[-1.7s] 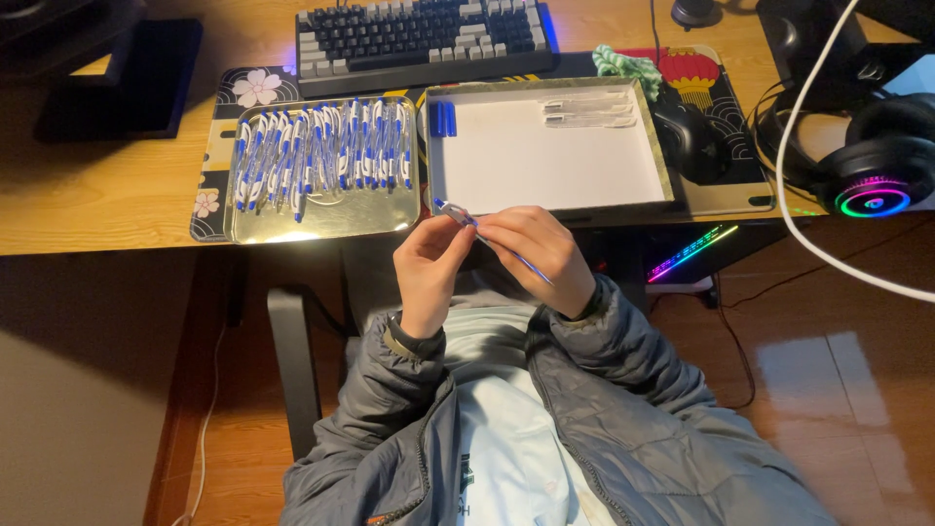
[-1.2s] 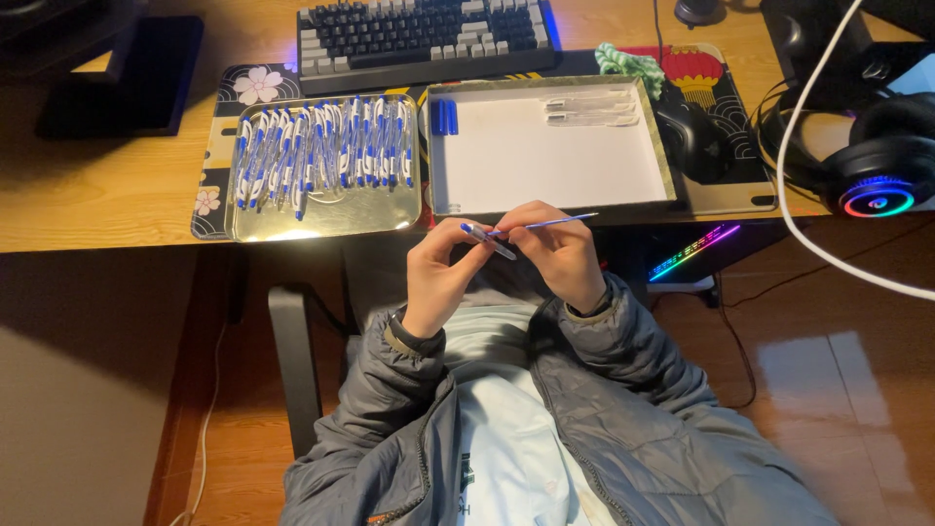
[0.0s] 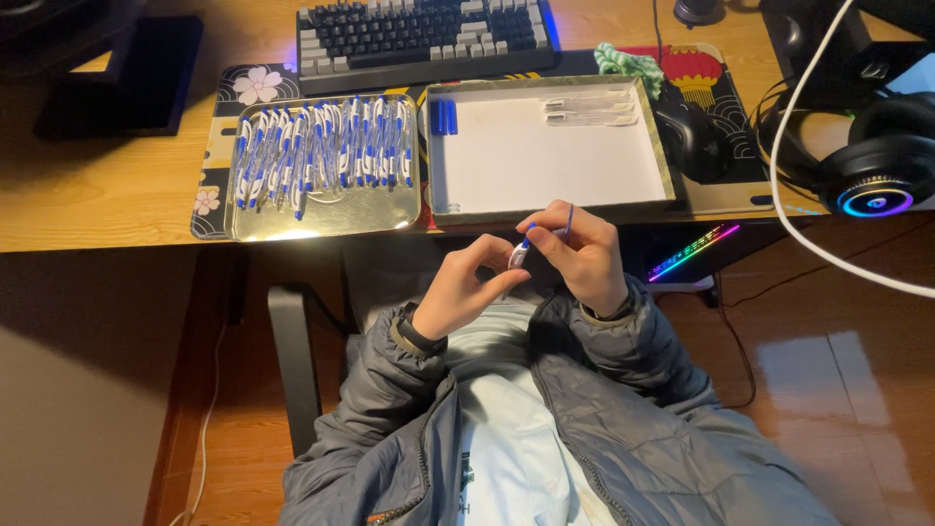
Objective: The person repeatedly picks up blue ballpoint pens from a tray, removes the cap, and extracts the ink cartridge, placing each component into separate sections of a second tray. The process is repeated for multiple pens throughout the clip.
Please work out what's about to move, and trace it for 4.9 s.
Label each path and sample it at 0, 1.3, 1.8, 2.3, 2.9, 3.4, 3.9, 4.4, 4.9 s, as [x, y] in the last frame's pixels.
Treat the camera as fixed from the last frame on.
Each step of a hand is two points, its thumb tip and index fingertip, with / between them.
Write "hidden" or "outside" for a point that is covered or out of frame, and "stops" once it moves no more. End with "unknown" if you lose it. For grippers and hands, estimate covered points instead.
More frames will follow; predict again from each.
thin blue ink refill: [568, 222] [544, 217] [552, 214] [539, 154] [452, 99] [448, 110] [450, 112] [458, 115] [464, 205]
clear pen barrel with white clip: [517, 259] [491, 248] [479, 242] [433, 242] [421, 236] [423, 241] [425, 239] [444, 223] [446, 225]
blue pen cap: [526, 243] [510, 245] [509, 239] [494, 177] [468, 142] [453, 122] stops
left hand: [527, 275]/[516, 262] [511, 257]/[509, 251] [496, 245]/[499, 240] [457, 222]/[453, 208] [447, 219]/[448, 208] [447, 222]/[452, 215] [448, 224]/[452, 215] [447, 224]/[464, 244] [415, 213]/[414, 196]
right hand: [525, 227]/[520, 229] [510, 233]/[510, 227] [513, 227]/[514, 220] [516, 177]/[514, 165] [472, 110]/[474, 108] [456, 130]/[471, 125] [453, 134]/[468, 128] [445, 123]/[454, 132] [452, 218]/[454, 215]

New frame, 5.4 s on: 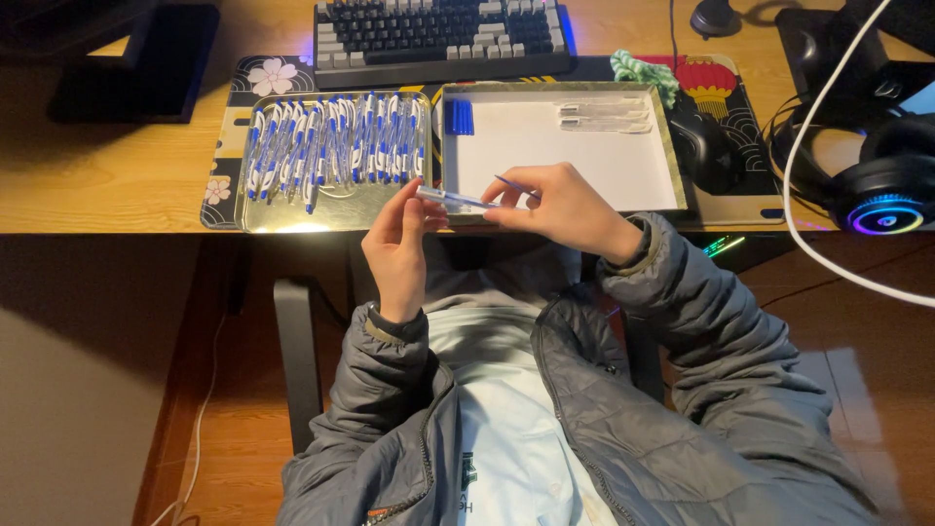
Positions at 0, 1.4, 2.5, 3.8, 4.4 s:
thin blue ink refill: [516, 186] [617, 27] [592, 118] [616, 140] [606, 137]
clear pen barrel with white clip: [465, 202] [639, 36] [599, 133] [600, 152] [604, 139]
left hand: [413, 201]/[417, 181] [490, 234]/[498, 237] stops
right hand: [487, 216]/[482, 198] [604, 42]/[602, 47] [593, 135]/[580, 122] [606, 160]/[606, 134] [611, 136]/[614, 134]

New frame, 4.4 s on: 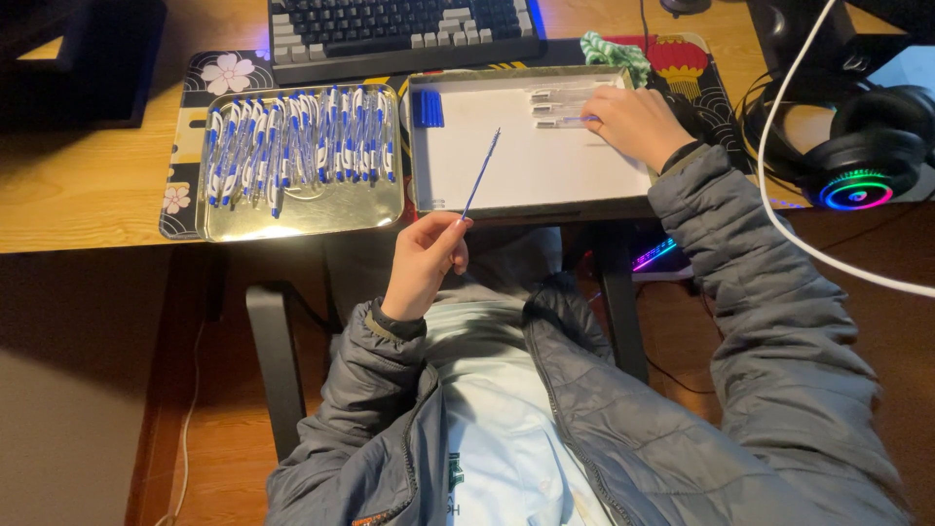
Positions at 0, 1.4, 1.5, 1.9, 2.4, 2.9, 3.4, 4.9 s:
thin blue ink refill: [580, 120] [446, 167] [445, 173] [428, 166] [458, 133] [493, 139] [569, 120] [609, 158]
thin blue ink refill: [481, 174] [547, 280] [547, 272] [546, 269] [489, 221] [460, 180] [555, 148] hidden
left hand: [462, 223]/[469, 228] [504, 283]/[512, 279] [502, 278]/[510, 276] [502, 277]/[510, 274] [478, 237]/[484, 233] [463, 216]/[475, 213] [469, 221]/[476, 219] [329, 170]/[322, 157]
right hand: [585, 119]/[588, 117] [449, 192]/[462, 194] [445, 198]/[461, 199] [434, 197]/[448, 196] [448, 151]/[451, 155] [462, 177]/[449, 168] [552, 148]/[554, 141] [597, 181]/[595, 185]

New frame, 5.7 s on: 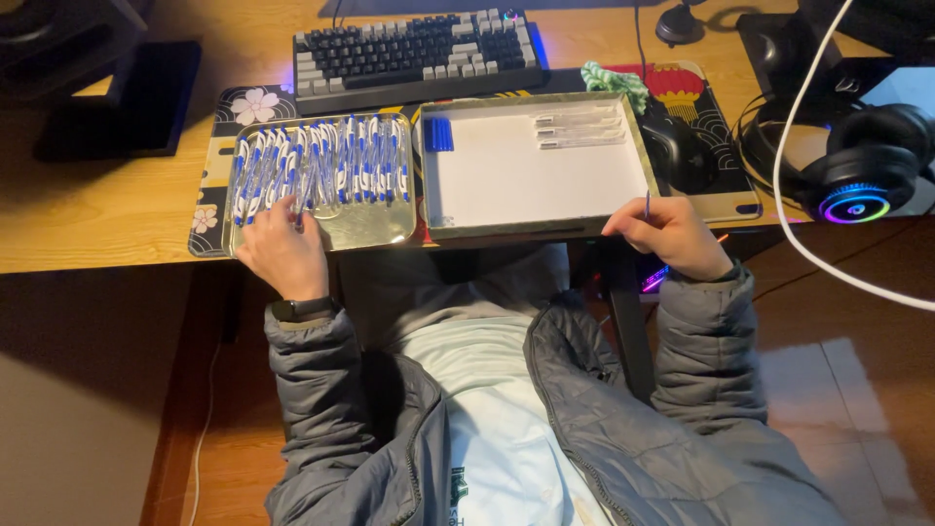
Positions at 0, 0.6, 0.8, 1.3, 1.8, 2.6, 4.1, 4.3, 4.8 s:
thin blue ink refill: [647, 207] [579, 216] [602, 215] [578, 221] [570, 244] [544, 248] [547, 242] [553, 233] [527, 234]
clear pen barrel with white clip: [297, 183] [457, 219] [541, 238] [483, 240] [497, 247] [490, 238] [502, 248] stops
blue pen cap: hidden hidden hidden [419, 250] [471, 206] [452, 207] [469, 231] [472, 229] [507, 241]
left hand: [306, 218]/[296, 203] [435, 228]/[425, 192] [510, 266]/[514, 231] [473, 253]/[468, 233] [478, 233]/[489, 228] [474, 230]/[472, 215] [497, 251]/[492, 238] [501, 252]/[493, 238] [507, 258]/[497, 249]
right hand: [616, 221]/[607, 229] [549, 224]/[535, 217] [544, 212]/[541, 200] [524, 228]/[524, 224] [554, 237]/[510, 249] [505, 243]/[500, 231] [507, 243]/[499, 240] [521, 233]/[504, 231] [499, 244]/[500, 239]

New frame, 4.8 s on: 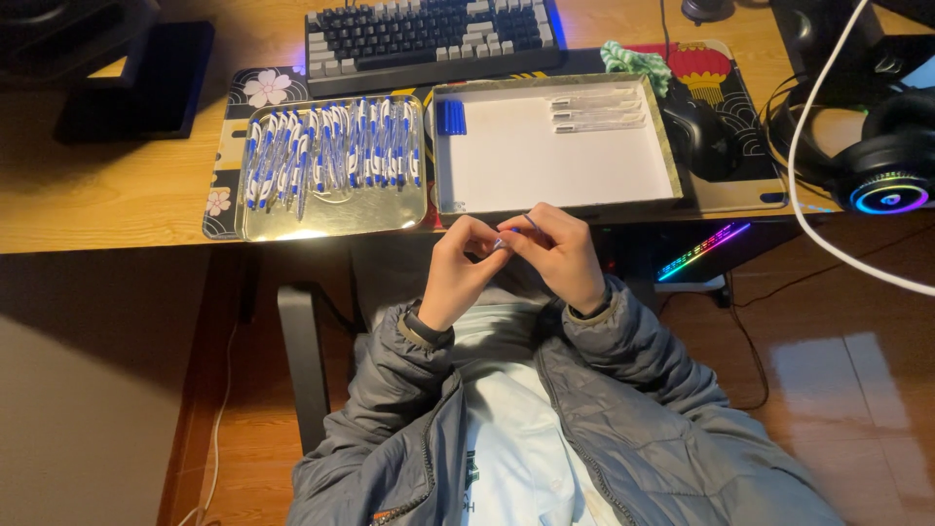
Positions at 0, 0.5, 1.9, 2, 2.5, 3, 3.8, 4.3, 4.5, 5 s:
thin blue ink refill: [532, 224] [558, 222] [549, 218] [555, 218] [493, 215] [458, 94] [459, 84] [450, 105] stops
clear pen barrel with white clip: [500, 245] [521, 254] [489, 250] [486, 251] [436, 232] [421, 231] [423, 232] [430, 231] stops
blue pen cap: [511, 231] [529, 242] [521, 244] [520, 243] [481, 221] [465, 113] [462, 124] [458, 124] stops
left hand: [511, 247]/[501, 238] [527, 268]/[526, 256] [514, 251]/[519, 241] [512, 248]/[520, 241] [473, 221]/[473, 210] [444, 220]/[451, 209] [445, 223]/[456, 215] [452, 223]/[463, 216] stops
right hand: [502, 234]/[503, 228] [526, 231]/[524, 232] [524, 232]/[524, 231] [524, 229]/[526, 228] [485, 228]/[484, 218] [474, 120]/[473, 110] [477, 97]/[484, 118] [464, 121]/[471, 135] [465, 116]/[472, 135] [443, 140]/[467, 131]

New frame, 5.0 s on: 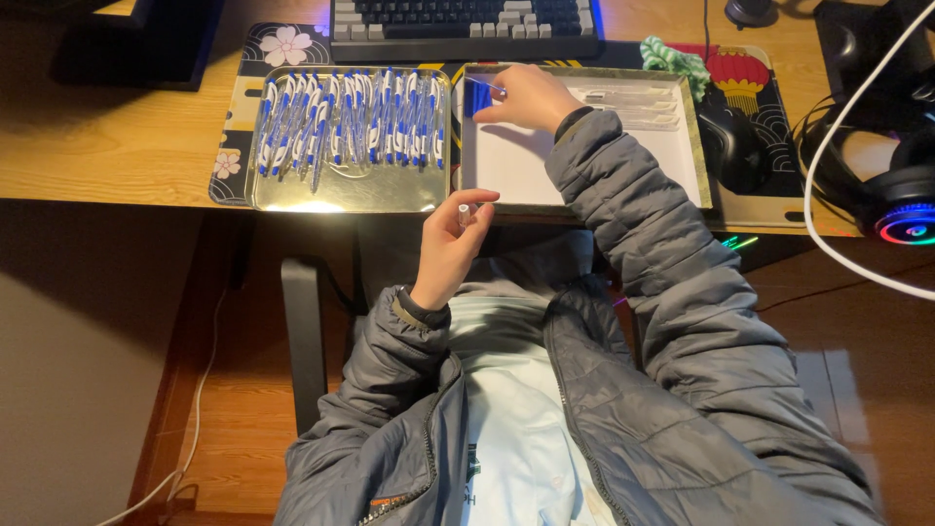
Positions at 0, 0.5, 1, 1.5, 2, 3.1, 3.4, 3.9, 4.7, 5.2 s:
thin blue ink refill: [486, 83] [483, 83] [493, 67] [495, 179] [520, 155] [619, 78] [637, 64] [628, 73] [575, 81] [490, 144]
clear pen barrel with white clip: [465, 213] [461, 213] [454, 219] [446, 225] [453, 202] [606, 96] [635, 76] [629, 77] [631, 83] [633, 88]
thin blue ink refill: hidden hidden hidden hidden hidden [523, 176] [530, 168] [536, 170] [527, 176] [600, 274]
left hand: [489, 208]/[498, 200] [487, 207]/[496, 200] [471, 202]/[495, 203] [398, 199]/[433, 201] [380, 216]/[425, 174] [514, 223]/[523, 226] [516, 220]/[525, 228] [518, 221]/[529, 230] [515, 218]/[526, 225] [557, 279]/[562, 278]
right hand: [474, 116]/[500, 110] [475, 115]/[494, 98] [485, 105]/[503, 86] [480, 193]/[475, 192] [496, 193]/[489, 191] unknown

